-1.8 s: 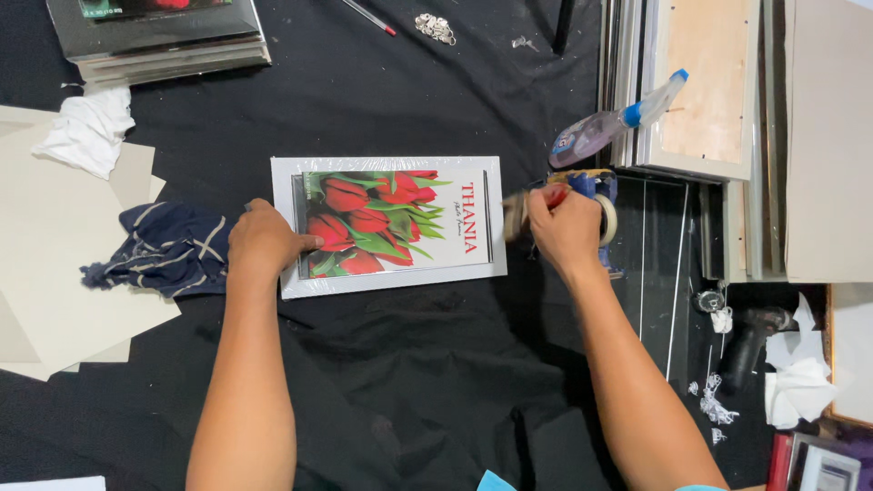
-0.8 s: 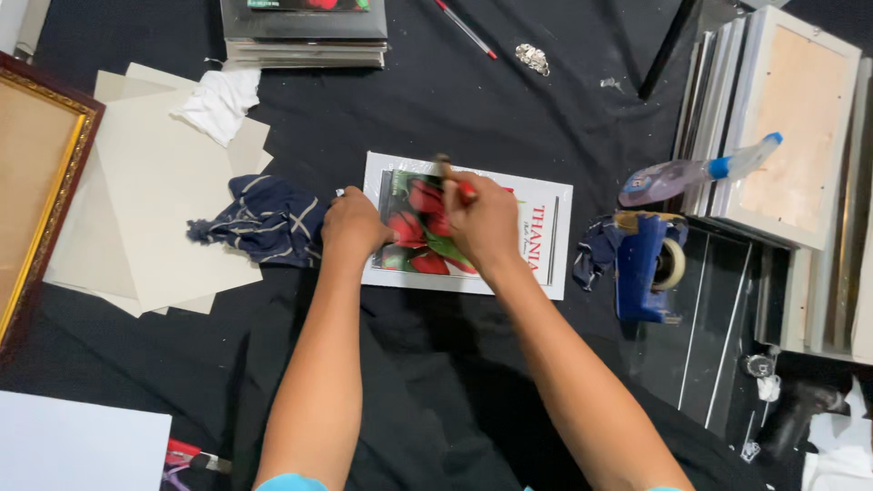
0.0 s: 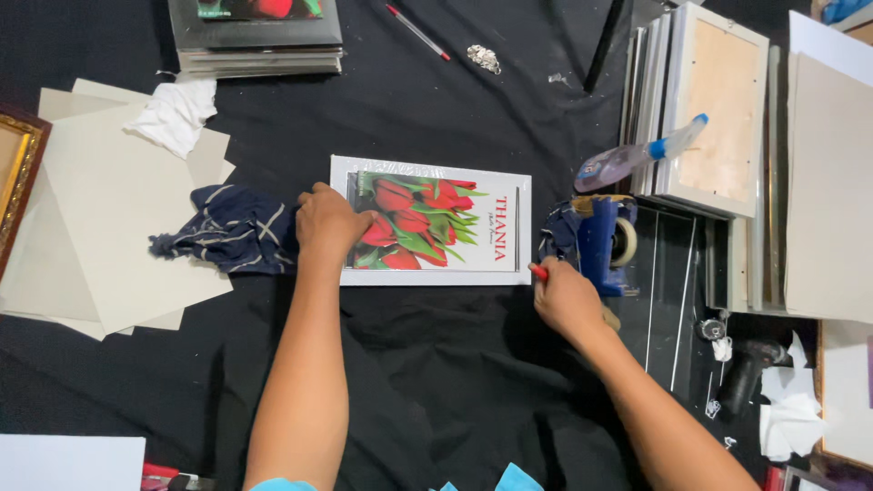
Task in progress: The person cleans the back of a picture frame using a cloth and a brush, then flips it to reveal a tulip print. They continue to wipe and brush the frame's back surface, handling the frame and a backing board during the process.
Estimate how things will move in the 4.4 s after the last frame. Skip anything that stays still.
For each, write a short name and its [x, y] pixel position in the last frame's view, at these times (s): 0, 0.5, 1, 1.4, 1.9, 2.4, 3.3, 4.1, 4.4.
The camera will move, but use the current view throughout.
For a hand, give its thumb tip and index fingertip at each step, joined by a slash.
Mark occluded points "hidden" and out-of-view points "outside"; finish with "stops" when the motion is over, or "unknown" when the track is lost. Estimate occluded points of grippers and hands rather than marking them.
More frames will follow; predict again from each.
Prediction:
white picture frame with tulip print and wooden back: [431, 222] [431, 222] [431, 222] [435, 222] [435, 216] [436, 214] [449, 211] [434, 206] [426, 212]
paintbrush with red-tipped handle: [573, 296] [592, 298] [611, 312] stops
scrap of clear plastic wrap: hidden hidden [312, 215] [293, 181] stops
left hand: [372, 215]/[322, 197] [357, 212]/[318, 195] [271, 194]/[272, 193] [360, 198]/[321, 194] [340, 200]/[318, 193] [328, 193]/[312, 182] [293, 131]/[327, 179] [318, 188]/[307, 186] [314, 196]/[311, 194]
right hand: [541, 281]/[541, 280] [533, 275]/[546, 261] [527, 248]/[535, 244] [514, 242]/[535, 229] [520, 219]/[536, 211] [524, 224]/[550, 190] [533, 220]/[567, 193] [537, 226]/[554, 211] [560, 213]/[528, 225]

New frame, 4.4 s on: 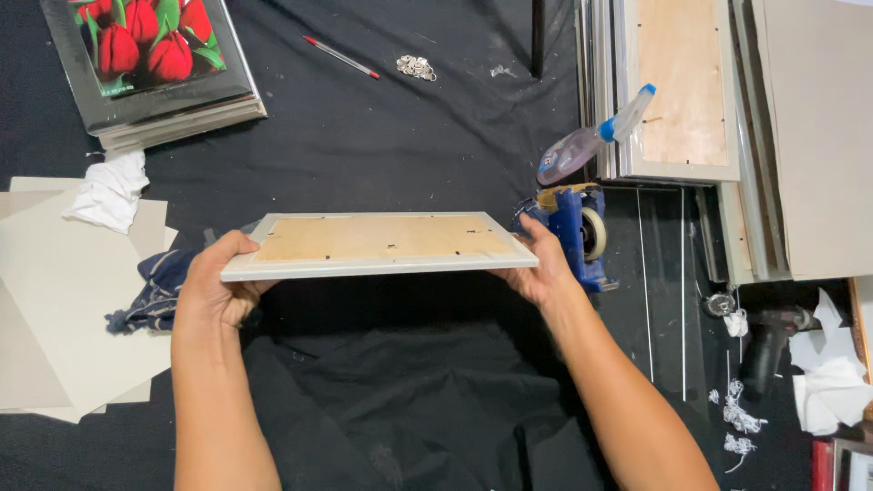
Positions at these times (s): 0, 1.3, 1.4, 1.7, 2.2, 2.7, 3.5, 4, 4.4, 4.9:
white picture frame with tulip print and wooden back: [378, 240] [400, 240] [402, 240] [401, 240] stops
left hand: [257, 245]/[259, 242] [296, 226]/[308, 245] [302, 225]/[311, 245] [305, 234]/[294, 253] [313, 243]/[276, 245] [346, 260]/[306, 238] [349, 252]/[306, 228] stops
right hand: [519, 216]/[492, 232] [493, 229]/[496, 215] [493, 231]/[499, 217] [494, 229]/[502, 219] [509, 235]/[508, 224] [532, 285]/[515, 267] [610, 279]/[605, 276] [606, 281]/[605, 277] [607, 292]/[607, 291] [606, 298]/[605, 294]

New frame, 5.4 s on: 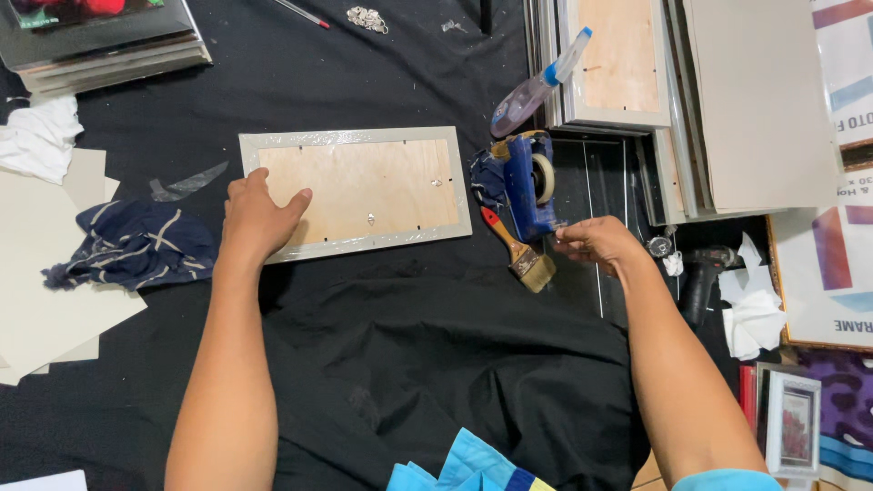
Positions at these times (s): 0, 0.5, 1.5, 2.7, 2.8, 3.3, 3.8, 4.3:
left hand: [307, 194]/[262, 176] [307, 194]/[263, 177] [307, 195]/[262, 176] [307, 194]/[260, 174] [305, 193]/[258, 173] [302, 184]/[256, 162] [284, 175]/[234, 158] [282, 178]/[231, 168]
right hand: [556, 236]/[560, 237] [553, 237]/[557, 239] [555, 237]/[557, 238] [555, 237]/[556, 239] [560, 241]/[560, 245] [513, 219]/[513, 192] [474, 211]/[483, 200] [465, 210]/[478, 199]

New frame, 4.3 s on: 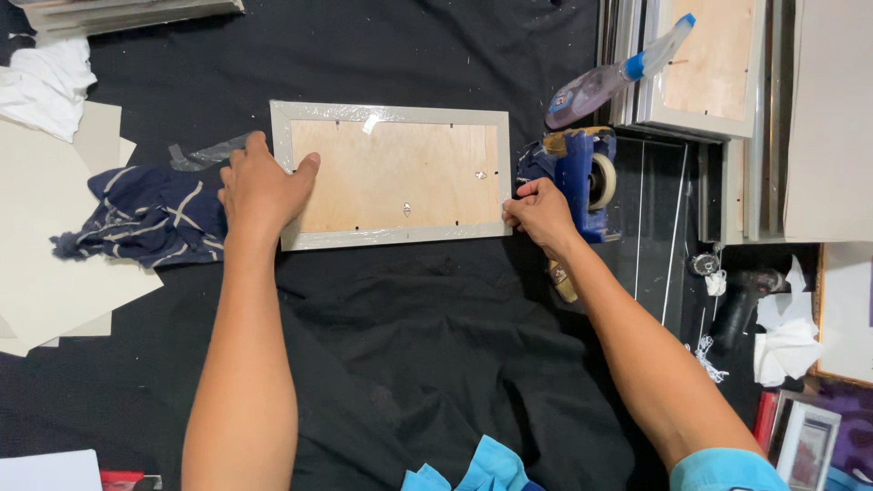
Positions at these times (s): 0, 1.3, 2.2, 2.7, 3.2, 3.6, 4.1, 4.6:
white picture frame with tulip print and wooden back: [393, 175] [396, 173] [402, 169] [405, 167] [409, 161] [406, 153] [408, 159] [401, 150]
left hand: [314, 156]/[257, 138] [296, 161]/[264, 171] [318, 153]/[307, 162] [341, 154]/[340, 152] [329, 159]/[324, 116] [294, 157]/[295, 112] [284, 154]/[290, 121] [279, 148]/[284, 114]
right hand: [505, 205]/[519, 194] [502, 217]/[521, 211] [501, 204]/[512, 206] [503, 195]/[512, 204] [497, 199]/[513, 203] [523, 162]/[512, 167] [521, 149]/[511, 152] [522, 153]/[515, 152]

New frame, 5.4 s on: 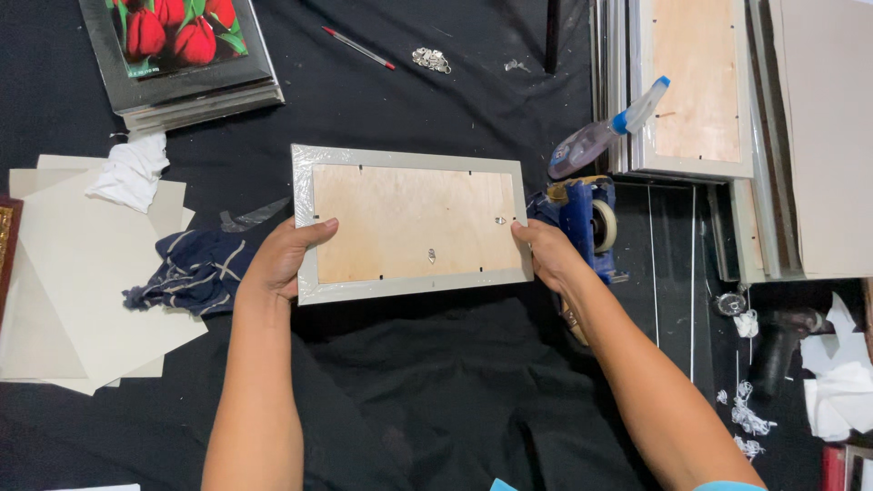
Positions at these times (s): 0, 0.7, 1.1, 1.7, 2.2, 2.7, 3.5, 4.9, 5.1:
white picture frame with tulip print and wooden back: [413, 222] [405, 222] [406, 225] [391, 238] [409, 225] [416, 222] [426, 224] [175, 87] [112, 75]
paintbrush with red-tipped handle: [570, 314] [564, 299] [584, 251] [457, 195] [547, 304] [542, 316] stops
left hand: [342, 228]/[345, 214] [340, 227]/[339, 210] [331, 216]/[335, 216] [313, 190]/[347, 206] [346, 207]/[349, 205] [327, 199]/[338, 197] [329, 197]/[331, 208] [187, 183]/[189, 168] [159, 165]/[184, 158]
right hand: [507, 223]/[508, 222] [528, 267]/[547, 260] [550, 246]/[562, 247] [466, 191]/[468, 194] [510, 313]/[521, 289] [532, 203]/[532, 203] [536, 215]/[538, 197] [302, 226]/[306, 214] [272, 196]/[273, 181]

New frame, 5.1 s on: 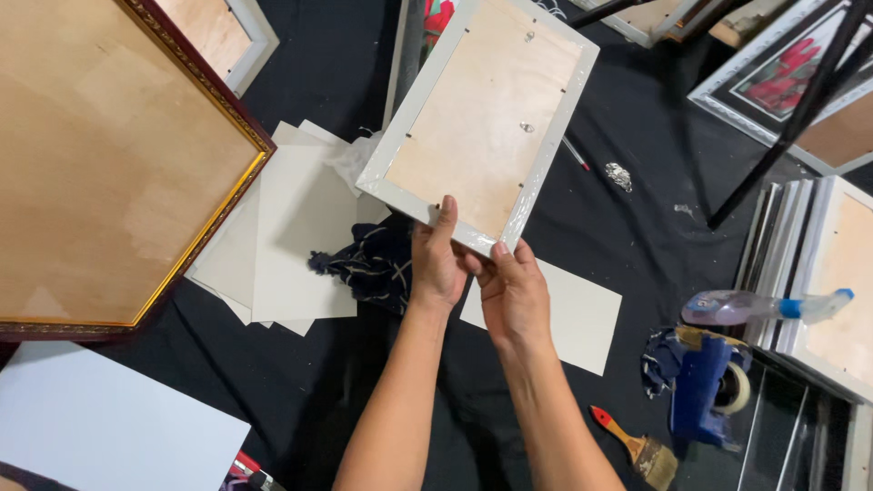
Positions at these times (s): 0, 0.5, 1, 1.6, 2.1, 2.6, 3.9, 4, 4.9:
white picture frame with tulip print and wooden back: [480, 116] [469, 50] [467, 56] [495, 62] stops
white picture frame with wooden back: [848, 280] [848, 280] [848, 280] [848, 280] [848, 280] [852, 290] outside outside [620, 297]
left hand: [458, 187]/[465, 186] [440, 193]/[436, 182] [459, 203]/[461, 184] [486, 212]/[491, 203] [501, 229]/[497, 224] [492, 238]/[482, 231] [501, 248]/[493, 243] [500, 248]/[492, 243] [505, 233]/[510, 235]
right hand: [499, 240]/[497, 226] [523, 127]/[519, 123] [517, 121]/[514, 118] [554, 148]/[569, 140] [794, 378]/[774, 373] [805, 345]/[768, 357] outside outside [734, 399]/[722, 368]

